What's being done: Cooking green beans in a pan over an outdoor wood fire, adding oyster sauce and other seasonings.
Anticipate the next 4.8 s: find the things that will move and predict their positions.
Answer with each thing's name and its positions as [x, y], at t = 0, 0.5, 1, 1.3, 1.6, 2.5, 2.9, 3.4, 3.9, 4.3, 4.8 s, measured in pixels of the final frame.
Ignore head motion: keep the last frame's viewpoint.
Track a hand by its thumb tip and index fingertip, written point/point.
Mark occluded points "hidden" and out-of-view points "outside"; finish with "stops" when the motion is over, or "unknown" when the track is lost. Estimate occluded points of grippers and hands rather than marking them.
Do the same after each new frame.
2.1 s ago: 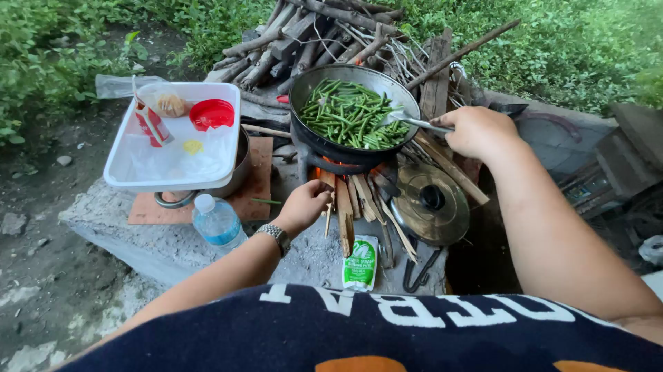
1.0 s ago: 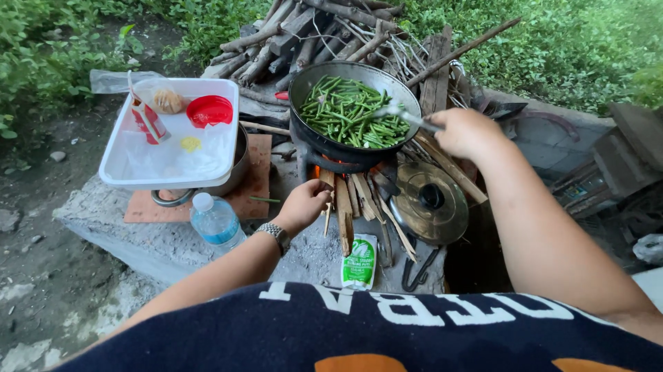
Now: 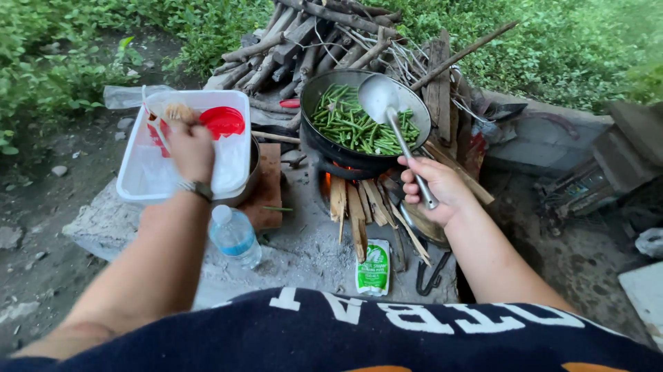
metal cooking spoon: [396, 129] [405, 141] [399, 101] [370, 61] [430, 55] [418, 122] [404, 116] [403, 114] [405, 116] [404, 119] [403, 122]
red and white sauce pouch: [157, 129] [159, 129] [200, 51] [301, 126] [372, 139] [343, 87] stops
left hand: [195, 126]/[196, 121] [150, 94]/[139, 101] [175, 14]/[177, 17] [287, 81]/[291, 87] [351, 91]/[354, 110] [326, 83]/[328, 91] [330, 73]/[317, 85] [339, 80]/[326, 84] [341, 80]/[327, 82] stops
right hand: [413, 160]/[402, 162] [409, 171]/[412, 154] [374, 144]/[372, 138] [335, 132]/[342, 111] [390, 129]/[387, 129] [444, 143]/[427, 135] [432, 118]/[427, 124] [431, 113]/[426, 119] [432, 115]/[428, 122] [430, 118]/[427, 124] [428, 122]/[426, 126]

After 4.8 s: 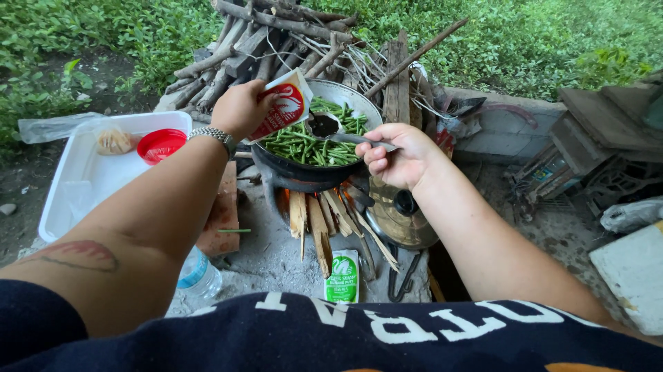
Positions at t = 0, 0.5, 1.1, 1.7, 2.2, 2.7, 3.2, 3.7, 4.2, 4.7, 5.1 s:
metal cooking spoon: [346, 137] [346, 137] [346, 137] [344, 150] [331, 107] [356, 125] [349, 142] stops
red and white sauce pouch: [281, 106] [282, 105] [284, 105] [252, 94] [240, 126] [265, 116] [295, 113] [290, 114] stops
left hand: [275, 97]/[267, 96] [276, 97]/[267, 97] [280, 96]/[270, 96] [236, 83]/[234, 96] [224, 119]/[223, 132] [255, 106]/[243, 120] [294, 103]/[287, 100] [290, 104]/[281, 103] [285, 101]/[276, 101] stops
right hand: [371, 135]/[369, 139] [371, 135]/[369, 140] [371, 136]/[369, 141] [366, 146]/[367, 151] [331, 119]/[336, 119] [364, 140]/[368, 137] [373, 142]/[368, 147] stops

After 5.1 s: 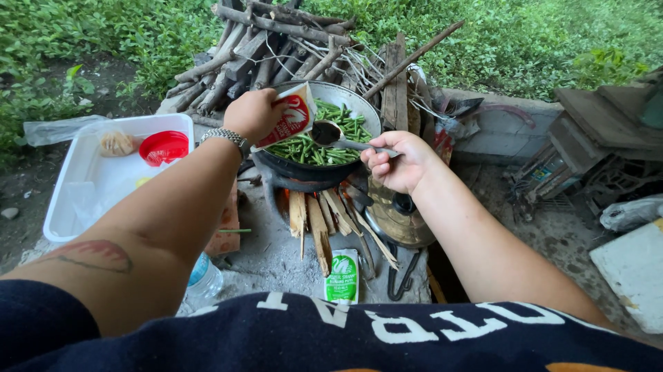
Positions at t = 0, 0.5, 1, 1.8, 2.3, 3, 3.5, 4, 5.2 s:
metal cooking spoon: [348, 145] [349, 145] [354, 138] [343, 147] [348, 151] [350, 151] [350, 149] [350, 149] [357, 111]
red and white sauce pouch: [288, 116] [285, 111] [248, 118] [281, 112] [294, 118] [291, 120] [290, 121] [289, 120] [100, 134]
left hand: [285, 106]/[277, 107] [279, 101]/[271, 102] [232, 108]/[234, 123] [272, 102]/[260, 110] [293, 110]/[281, 112] [292, 108]/[277, 111] [290, 109]/[277, 113] [289, 110]/[277, 112] [87, 141]/[82, 134]
right hand: [375, 142]/[372, 148] [376, 142]/[372, 149] [372, 136]/[372, 139] [373, 151]/[362, 150] [382, 152]/[379, 155] [381, 149]/[381, 154] [381, 147]/[380, 151] [381, 147]/[379, 151] [370, 141]/[366, 121]

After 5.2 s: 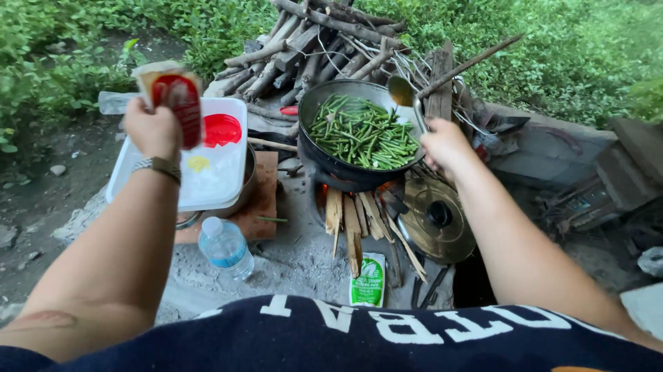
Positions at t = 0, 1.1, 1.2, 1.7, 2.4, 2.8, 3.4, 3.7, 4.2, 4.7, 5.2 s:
metal cooking spoon: [417, 112] [409, 123] [415, 124] [406, 137] [405, 150] [395, 140] [389, 140] [375, 138] [395, 141] [376, 124] [379, 94]
red and white sauce pouch: [174, 103] [148, 106] [149, 105] [155, 120] stops
left hand: [161, 108]/[158, 101] [144, 118]/[132, 105] [151, 117]/[131, 106] [202, 145]/[168, 128] [348, 253]/[353, 236] [336, 257]/[336, 244] [313, 262]/[318, 256] [309, 261]/[314, 256] [306, 262]/[313, 256] [306, 262]/[312, 255] [308, 255]/[312, 249]
right hand: [426, 143]/[423, 122] [403, 175]/[416, 145] [405, 178]/[419, 148] [417, 173]/[417, 148] [442, 172]/[419, 154] [424, 161]/[406, 144] [421, 167]/[402, 148] [402, 166]/[386, 147] [420, 168]/[408, 149] [403, 154]/[386, 133] [398, 117]/[388, 98]

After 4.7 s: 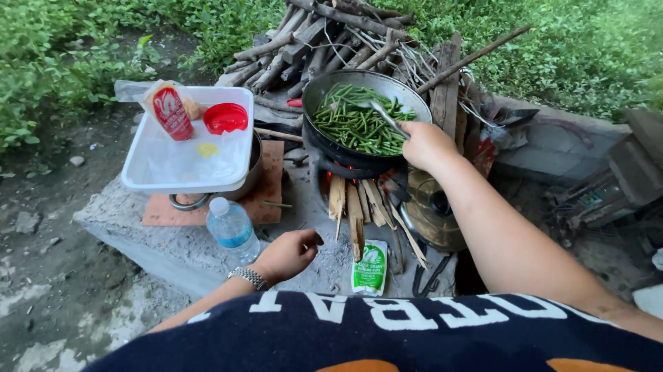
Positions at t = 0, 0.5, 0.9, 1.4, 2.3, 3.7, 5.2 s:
metal cooking spoon: [384, 115] [388, 87] [375, 98] [380, 93] [377, 107] [363, 115] [406, 140]
left hand: [314, 249]/[320, 243] [315, 242]/[320, 237] [318, 237]/[323, 232] [317, 236]/[322, 232] [322, 237]/[327, 232] [320, 236]/[326, 232] [331, 240]/[337, 235]
right hand: [411, 145]/[394, 125] [407, 109]/[398, 91] [398, 124]/[385, 107] [402, 116]/[390, 101] [394, 129]/[385, 114] [386, 141]/[375, 121] [438, 166]/[419, 149]

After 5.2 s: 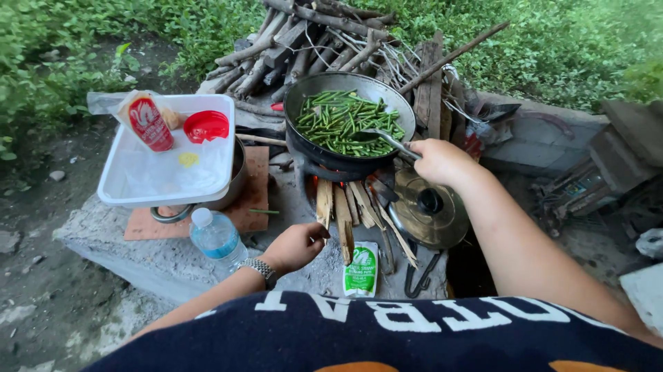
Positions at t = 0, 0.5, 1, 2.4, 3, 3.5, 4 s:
metal cooking spoon: [390, 139] [411, 137] [409, 146] [436, 163] [433, 166] stops
long wide piece of split firewood: [343, 223] [343, 223] [343, 223] [340, 196] [346, 199] stops
short flat piece of split firewood: [352, 205] [352, 205] [352, 205] [352, 205] [352, 205] [346, 191] [348, 188]
left hand: [320, 242]/[325, 237] [330, 238]/[335, 230] [344, 250]/[346, 251] [334, 226]/[328, 221] [331, 224]/[335, 232] [347, 209]/[347, 208] [351, 209]/[350, 209]
right hand: [422, 163]/[403, 148] [436, 163]/[418, 146] [414, 207]/[410, 199] [429, 206]/[438, 223] [427, 208]/[435, 225] stops

